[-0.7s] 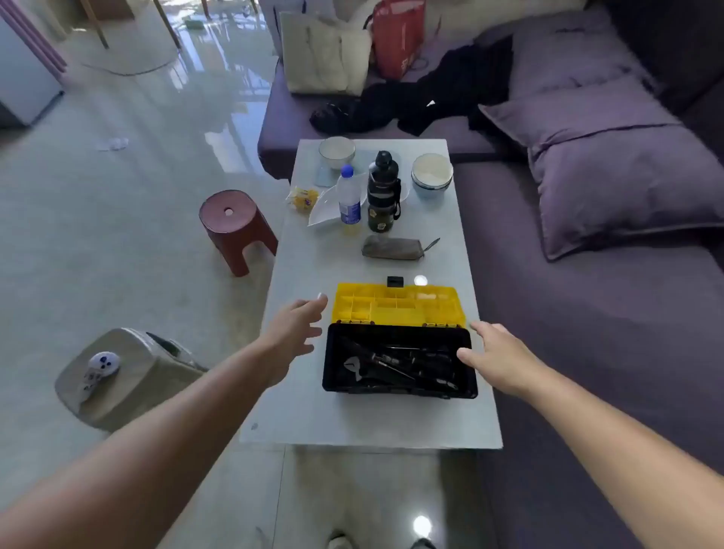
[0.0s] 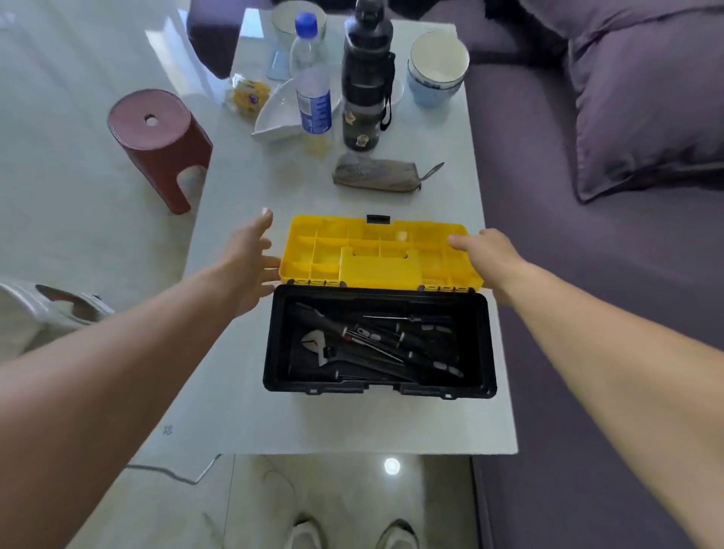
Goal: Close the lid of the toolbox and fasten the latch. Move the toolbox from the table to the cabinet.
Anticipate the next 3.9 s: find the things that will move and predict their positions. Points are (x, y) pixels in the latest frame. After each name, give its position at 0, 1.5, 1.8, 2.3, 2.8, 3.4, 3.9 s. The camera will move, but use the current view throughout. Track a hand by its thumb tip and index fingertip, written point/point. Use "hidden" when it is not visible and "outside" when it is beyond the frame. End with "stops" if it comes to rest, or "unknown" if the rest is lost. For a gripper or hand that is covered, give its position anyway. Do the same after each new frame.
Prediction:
yellow and black toolbox: (381, 315) (380, 353) (380, 353) (382, 352) (386, 357) hidden hidden
left hand: (273, 216)/(277, 246) (352, 402)/(325, 290) (355, 401)/(343, 286) (382, 354)/(367, 294) (392, 352)/(399, 348) unknown
right hand: (448, 236)/(479, 232) (388, 405)/(380, 350) (391, 377)/(382, 348) (379, 420)/(391, 356) (403, 463)/(425, 392) unknown

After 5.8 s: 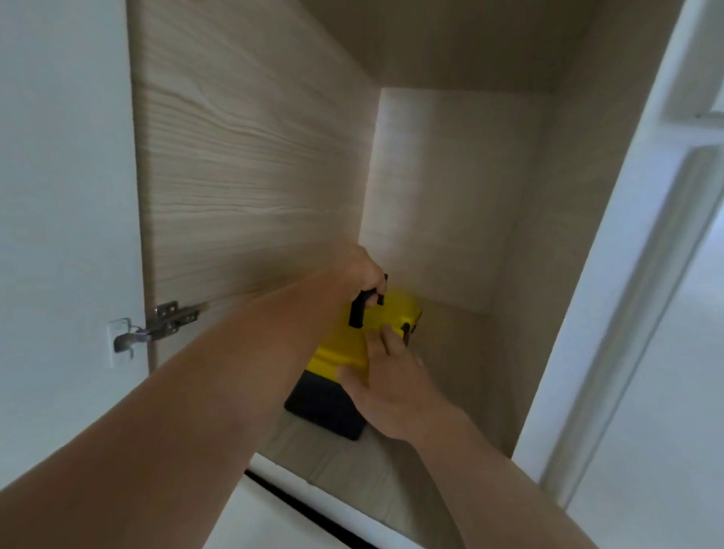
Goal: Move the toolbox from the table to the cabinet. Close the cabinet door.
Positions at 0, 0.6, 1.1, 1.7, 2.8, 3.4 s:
yellow and black toolbox: (353, 357) (344, 359) (365, 388) (237, 529) hidden hidden
white cabinet door: (68, 226) (68, 226) (68, 226) outside hidden (373, 219)
left hand: (385, 291)/(370, 291) (336, 302)/(328, 312) (287, 361)/(280, 340) unknown
right hand: (343, 362)/(370, 324) (342, 362)/(370, 324) (324, 396)/(343, 335) unknown

